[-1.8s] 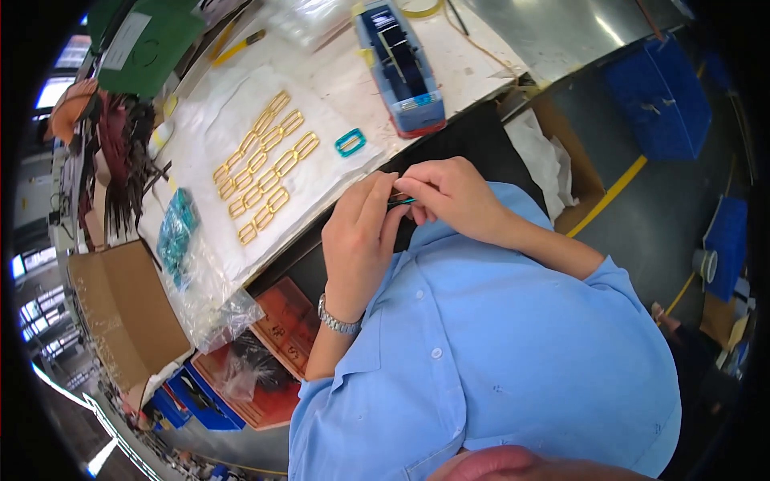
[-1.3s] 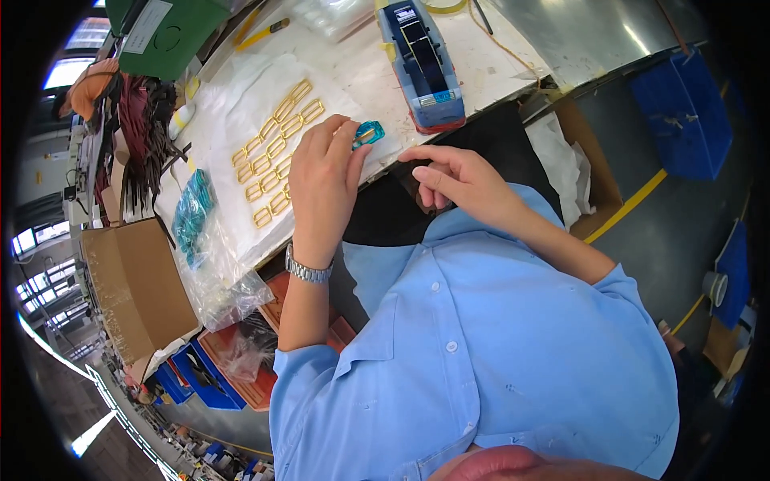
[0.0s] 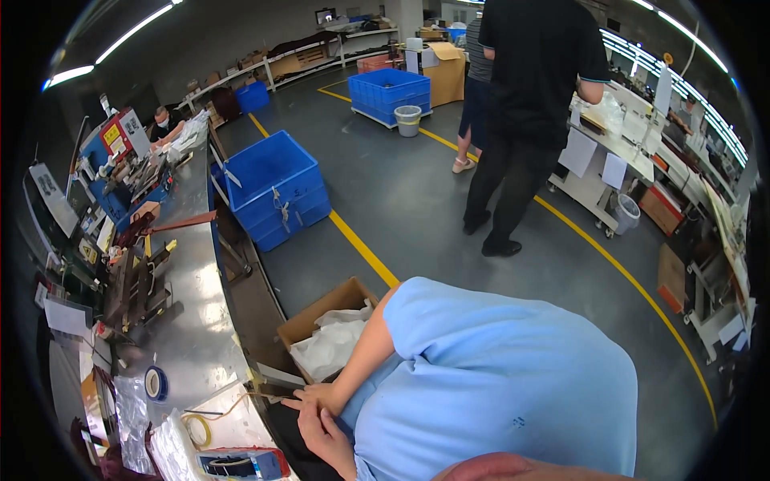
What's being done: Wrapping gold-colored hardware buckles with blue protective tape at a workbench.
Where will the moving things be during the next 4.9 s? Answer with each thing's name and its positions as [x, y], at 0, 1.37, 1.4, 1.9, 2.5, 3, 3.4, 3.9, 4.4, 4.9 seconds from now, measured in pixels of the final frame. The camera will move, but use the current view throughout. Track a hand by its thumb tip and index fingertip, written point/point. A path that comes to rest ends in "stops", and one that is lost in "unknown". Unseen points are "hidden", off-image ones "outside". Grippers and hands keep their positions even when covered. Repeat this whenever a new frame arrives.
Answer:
gold metal buckle: hidden outside outside outside [208, 469] [278, 477] [280, 469] [281, 467] stops
left hand: [320, 412]/[312, 401] outside outside outside [208, 472]/[208, 468] outside [282, 475]/[288, 473] [280, 470]/[288, 468] [282, 469]/[291, 468] [287, 467]/[286, 455]
right hand: [316, 420]/[280, 394] [300, 419]/[284, 394] [300, 418]/[284, 394] [247, 435]/[246, 432] [261, 461]/[260, 455] [293, 459]/[297, 464] [298, 459]/[297, 467] [290, 457]/[299, 465] [295, 458]/[306, 469] [291, 454]/[300, 465]

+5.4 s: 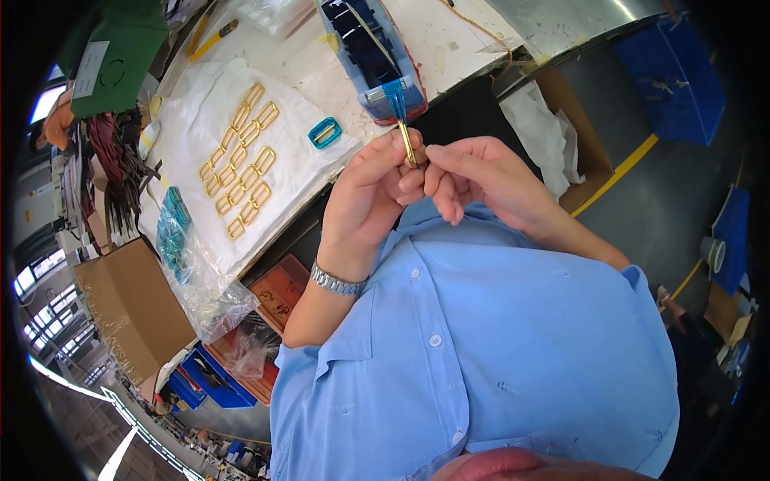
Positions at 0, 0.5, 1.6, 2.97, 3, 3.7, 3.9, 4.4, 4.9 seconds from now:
gold metal buckle: [408, 144] [388, 137] [415, 136] [412, 146] [413, 144] [472, 145] [543, 135] [564, 150] [493, 120]
scrap of blue tape: hidden hidden [404, 113] [401, 136] [402, 134] [548, 119] [565, 119] [546, 160] [546, 160]
left hand: [394, 138]/[415, 136] [384, 133]/[398, 133] [392, 128]/[414, 138] [381, 129]/[387, 136] [383, 129]/[390, 136] [385, 180]/[395, 167] [395, 159]/[404, 149] [364, 141]/[373, 132] [353, 14]/[327, 1]
right hand: [439, 150]/[432, 183] [422, 117]/[397, 123] [422, 144]/[404, 122] [423, 151]/[414, 142] [423, 152]/[412, 141] [482, 140]/[465, 141] [545, 131]/[540, 130] [563, 143]/[555, 143] [501, 110]/[477, 107]

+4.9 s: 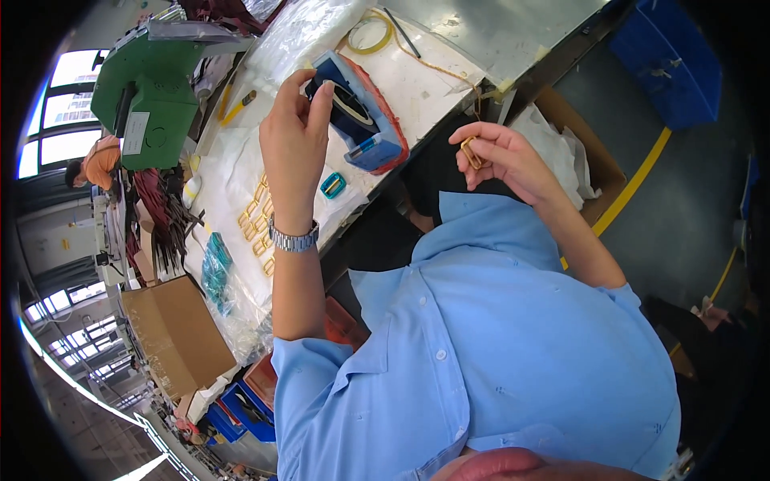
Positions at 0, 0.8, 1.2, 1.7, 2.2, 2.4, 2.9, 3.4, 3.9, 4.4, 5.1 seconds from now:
gold metal buckle: [472, 153] [466, 178] [467, 177] [469, 176] [468, 138] hidden hidden hidden [393, 84] [400, 96] [400, 96]
roll of blue tape: [343, 108] [339, 100] [341, 98] [340, 92] [342, 90] [343, 87] [346, 90] [332, 92] stops
left hand: [333, 87]/[314, 78] [320, 71]/[310, 63] [323, 69]/[313, 64] [323, 62]/[321, 60] [330, 56]/[331, 61] [331, 56]/[334, 62] [335, 50]/[336, 58] [311, 94]/[304, 93] [356, 114]/[343, 117] [354, 114]/[354, 121] [360, 120]/[360, 125]
right hand: [476, 142]/[456, 144] [469, 165]/[451, 168] unknown

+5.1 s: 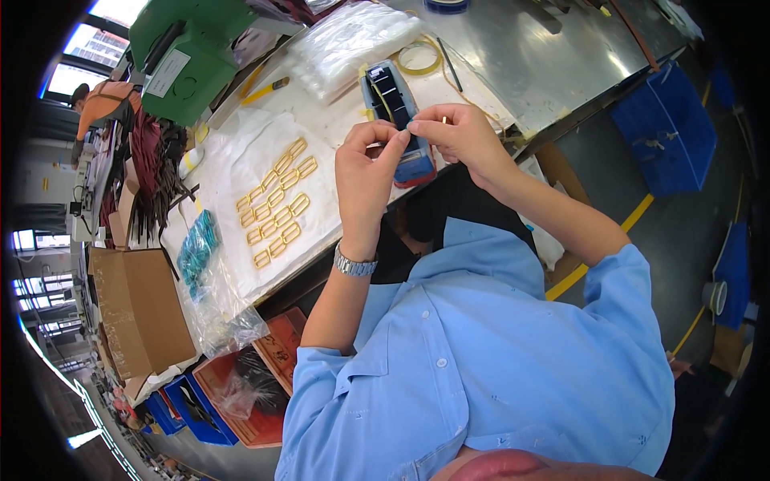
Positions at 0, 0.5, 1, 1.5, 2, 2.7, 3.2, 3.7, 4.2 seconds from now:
left hand: [403, 133]/[399, 138] [393, 60]/[373, 60] [389, 63]/[378, 64] [396, 64]/[382, 68] [387, 65]/[383, 69] [390, 62]/[383, 62] [385, 61]/[377, 61] stops
right hand: [413, 123]/[411, 127] [412, 135]/[418, 141] [416, 138]/[419, 144] [413, 139]/[415, 144] [405, 137]/[408, 142] [407, 137]/[409, 142] [404, 136]/[407, 140] stops

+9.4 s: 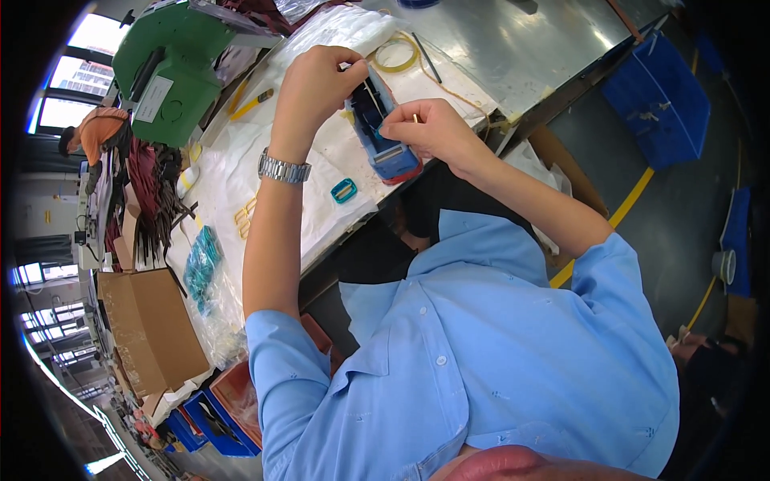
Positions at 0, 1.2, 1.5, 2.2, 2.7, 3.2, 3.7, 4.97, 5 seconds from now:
left hand: [363, 63]/[358, 65] [359, 65]/[361, 65] [360, 65]/[361, 65] [359, 67]/[361, 70] [360, 67]/[357, 69] [360, 69]/[358, 69] [357, 77]/[354, 76] [330, 80]/[332, 63] [334, 82]/[337, 63]

